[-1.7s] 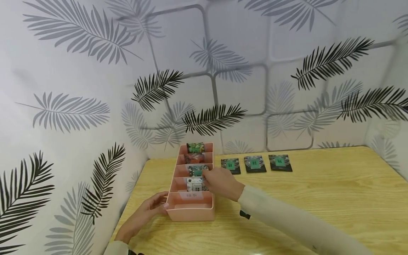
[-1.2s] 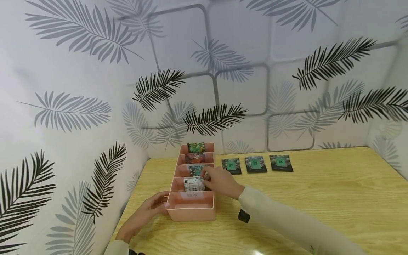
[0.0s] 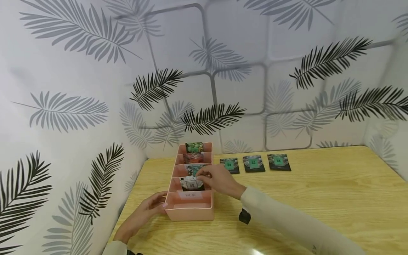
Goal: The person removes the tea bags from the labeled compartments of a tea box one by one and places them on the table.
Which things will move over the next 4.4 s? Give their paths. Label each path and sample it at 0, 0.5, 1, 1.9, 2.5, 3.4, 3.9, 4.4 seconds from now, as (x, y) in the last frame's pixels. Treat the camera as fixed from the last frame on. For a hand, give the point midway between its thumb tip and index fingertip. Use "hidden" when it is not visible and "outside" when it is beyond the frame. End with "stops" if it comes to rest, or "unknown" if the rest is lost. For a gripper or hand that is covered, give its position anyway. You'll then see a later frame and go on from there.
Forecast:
white and black tea bag: (192, 184) (198, 174) (215, 169) (250, 160) (276, 161) (300, 160) (307, 161) (306, 161)
right hand: (198, 174) (206, 164) (223, 159) (256, 152) (278, 150) (299, 147) (305, 149) (302, 149)

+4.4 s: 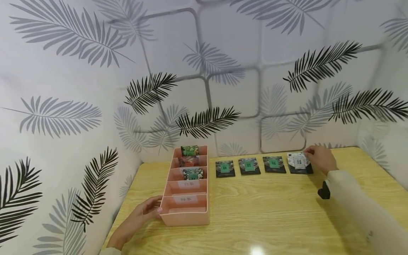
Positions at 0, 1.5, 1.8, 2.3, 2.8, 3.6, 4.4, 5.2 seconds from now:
right hand: (297, 151) (295, 145) (285, 143) (264, 142) (245, 145) (214, 157) (200, 167) (198, 168)

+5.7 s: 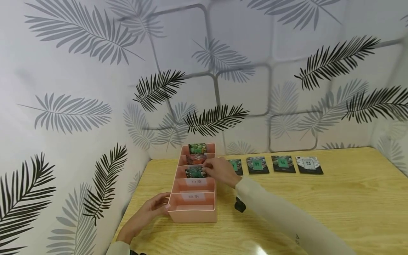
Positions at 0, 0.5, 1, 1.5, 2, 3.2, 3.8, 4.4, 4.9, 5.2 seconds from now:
teal floral tea bag: (196, 172) (198, 166) (206, 160) (220, 163) (227, 168) (235, 184) (235, 187) (235, 188) stops
right hand: (203, 165) (207, 156) (216, 150) (228, 153) (234, 157) (241, 171) (241, 173) (241, 174) (241, 173) (240, 167)

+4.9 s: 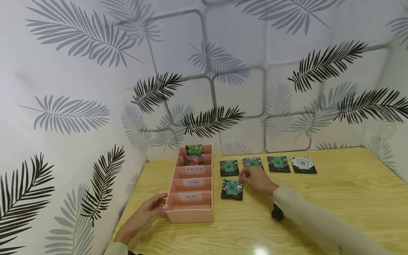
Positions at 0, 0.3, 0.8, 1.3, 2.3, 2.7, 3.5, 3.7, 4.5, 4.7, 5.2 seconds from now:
red and black tea bag: (194, 160) (194, 160) (194, 160) (194, 160) (194, 160) (192, 160) (190, 160) (191, 160) (196, 155) (197, 154) (204, 157)
right hand: (237, 174) (237, 168) (226, 159) (210, 156) (202, 157) (202, 157) (198, 159) (198, 158) (204, 145) (206, 144) (212, 147)

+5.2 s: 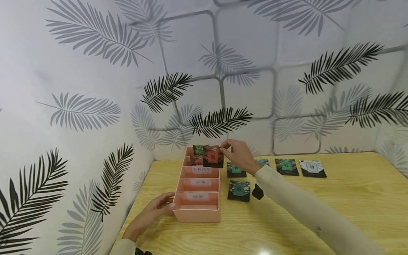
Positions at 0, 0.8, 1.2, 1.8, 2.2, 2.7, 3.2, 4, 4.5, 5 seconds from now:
red and black tea bag: (213, 157) (227, 162) (235, 165) (248, 170) (256, 176) (267, 186) (273, 192) (273, 191) (272, 190) (268, 187)
right hand: (220, 147) (233, 152) (239, 155) (251, 160) (258, 164) (268, 172) (272, 177) (270, 176) (269, 176) (269, 170)

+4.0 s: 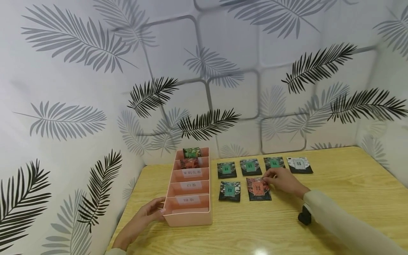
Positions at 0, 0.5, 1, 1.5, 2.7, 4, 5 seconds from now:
right hand: (260, 175) (258, 175) (258, 169) (251, 164) (217, 156) (198, 156) (192, 161)

